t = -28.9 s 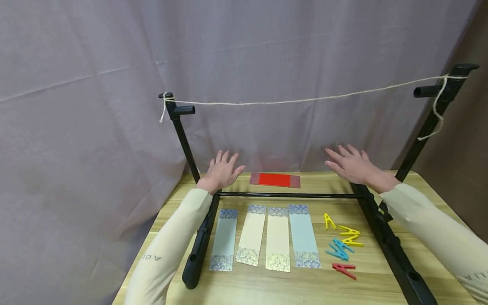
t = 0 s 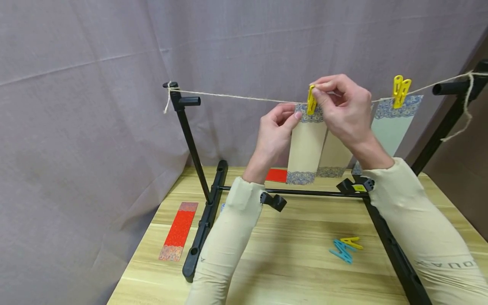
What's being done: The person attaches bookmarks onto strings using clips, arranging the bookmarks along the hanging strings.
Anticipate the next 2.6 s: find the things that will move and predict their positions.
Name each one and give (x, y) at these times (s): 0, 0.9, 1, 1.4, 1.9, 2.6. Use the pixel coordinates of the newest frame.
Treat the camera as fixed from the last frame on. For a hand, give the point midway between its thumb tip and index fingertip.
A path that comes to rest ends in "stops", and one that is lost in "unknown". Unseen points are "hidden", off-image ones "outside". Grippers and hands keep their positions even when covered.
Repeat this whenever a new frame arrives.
left hand: (309, 112) (297, 126) (295, 130) (283, 144) (270, 159) (270, 172)
right hand: (322, 92) (346, 125) (343, 138) (335, 176) (335, 206) (340, 226)

